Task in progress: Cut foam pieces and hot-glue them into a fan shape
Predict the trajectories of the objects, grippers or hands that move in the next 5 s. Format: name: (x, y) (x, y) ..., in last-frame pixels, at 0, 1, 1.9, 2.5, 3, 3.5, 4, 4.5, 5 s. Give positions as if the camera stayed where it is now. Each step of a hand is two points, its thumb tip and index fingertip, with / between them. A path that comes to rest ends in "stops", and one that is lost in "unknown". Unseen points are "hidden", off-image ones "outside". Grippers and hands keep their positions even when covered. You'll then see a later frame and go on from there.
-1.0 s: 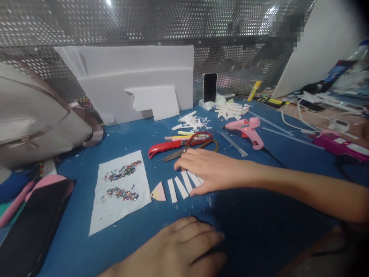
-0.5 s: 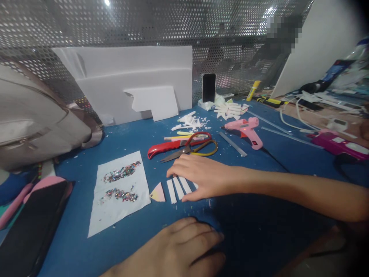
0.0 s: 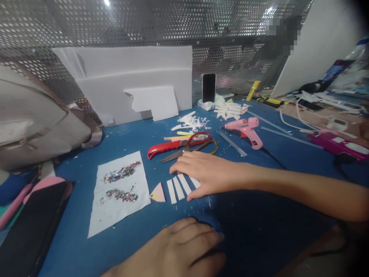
triangular foam piece with a dot: (158, 193) (158, 193) (158, 195) (156, 198) (154, 203) (156, 201) (156, 200) (160, 192) (157, 191)
left hand: outside/(226, 257) outside/(227, 258) outside/(225, 259) (211, 269)/(225, 258) (214, 268)/(225, 256) (212, 269)/(225, 257) (212, 270)/(225, 257) (210, 275)/(224, 258) (211, 273)/(223, 259)
right hand: (189, 200)/(174, 175) (207, 187)/(187, 168) (162, 208)/(160, 188) (164, 212)/(157, 192) (161, 220)/(159, 195) (162, 216)/(157, 193) (159, 218)/(160, 192) (163, 202)/(162, 185) (165, 196)/(154, 187)

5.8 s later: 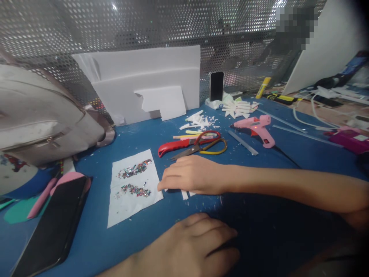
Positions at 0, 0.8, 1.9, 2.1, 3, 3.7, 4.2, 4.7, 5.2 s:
triangular foam piece with a dot: hidden (165, 186) (173, 192) (173, 192) (174, 192) (171, 185) (172, 190) stops
white foam strip: (184, 195) (184, 195) (184, 195) (184, 195) (184, 195) (184, 195) (184, 195) (182, 187) (183, 188)
white foam strip: (192, 193) (192, 193) (192, 193) (192, 193) (192, 193) (192, 193) (192, 193) (192, 193) (189, 185)
right hand: (175, 183)/(161, 189) (175, 185)/(177, 189) (180, 207)/(172, 187) (179, 204)/(172, 189) (181, 202)/(175, 191) (176, 195)/(170, 184) (178, 202)/(170, 188) (185, 203)/(174, 178) (195, 198)/(181, 174)

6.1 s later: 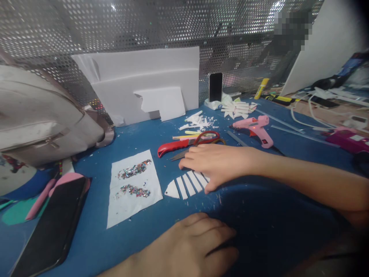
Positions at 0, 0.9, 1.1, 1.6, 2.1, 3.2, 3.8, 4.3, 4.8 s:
left hand: (226, 271)/(238, 253) (226, 269)/(238, 253) (226, 271)/(238, 253) (226, 267)/(238, 252) (226, 270)/(238, 252) (200, 177)/(205, 171) (214, 159)/(213, 152) (244, 164)/(234, 163) (204, 172)/(208, 173)
right hand: (207, 192)/(184, 170) (214, 185)/(189, 168) (213, 183)/(188, 168) (208, 186)/(187, 171) (216, 182)/(190, 167) (266, 154)/(265, 159) (299, 168)/(299, 175) (264, 167)/(245, 160) (232, 173)/(228, 176)

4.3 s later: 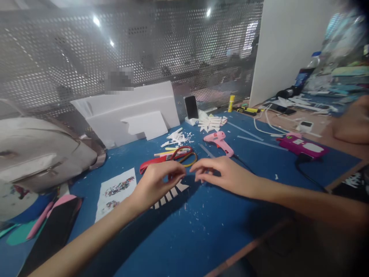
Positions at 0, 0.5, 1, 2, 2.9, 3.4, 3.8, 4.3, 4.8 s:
left hand: (186, 176)/(184, 175) (155, 185)/(160, 184) (138, 194)/(139, 193) (139, 201)/(143, 200) (136, 206)/(146, 202) (137, 213)/(147, 206) (130, 212)/(145, 202) (132, 214)/(146, 204) (133, 215)/(147, 204)
right hand: (199, 177)/(190, 172) (174, 183)/(175, 185) (176, 178)/(179, 179) (183, 179)/(185, 181) (183, 178)/(185, 180) (183, 179)/(185, 180) (183, 179)/(186, 181) (183, 181)/(185, 181) (183, 177)/(184, 176)

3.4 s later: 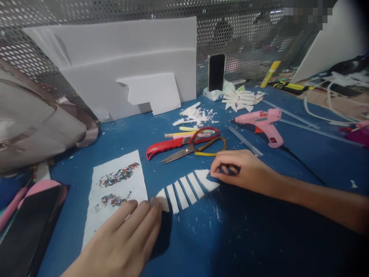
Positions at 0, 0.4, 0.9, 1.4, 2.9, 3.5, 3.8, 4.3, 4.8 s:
pink hot glue gun: (262, 122) (262, 122) (262, 122) (262, 122) (217, 178) (194, 181) stops
left hand: (149, 229)/(163, 213) (136, 221)/(158, 206) (140, 223)/(160, 208) (142, 227)/(161, 208) (148, 223)/(159, 208) stops
right hand: (214, 175)/(215, 176) (215, 176)/(217, 179) (214, 178)/(215, 178) (216, 174)/(215, 170) (216, 201)/(232, 210) (186, 200)/(206, 211) (183, 201)/(210, 211) (186, 198)/(214, 203) (186, 198)/(220, 196)

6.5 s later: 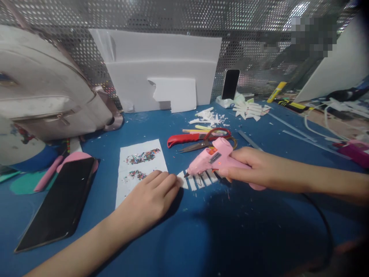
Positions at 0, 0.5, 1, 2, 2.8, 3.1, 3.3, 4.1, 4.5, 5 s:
pink hot glue gun: (220, 158) (218, 160) (216, 159) (216, 159) (222, 159) (217, 157) (221, 157) (269, 133) (280, 133) (275, 127)
right hand: (216, 171)/(239, 183) (215, 171)/(232, 185) (213, 169)/(230, 183) (213, 170)/(224, 183) (218, 172)/(227, 185) (215, 170)/(223, 182) (218, 168)/(227, 181) (263, 143)/(260, 152) (274, 142)/(271, 142) (268, 133)/(266, 135)

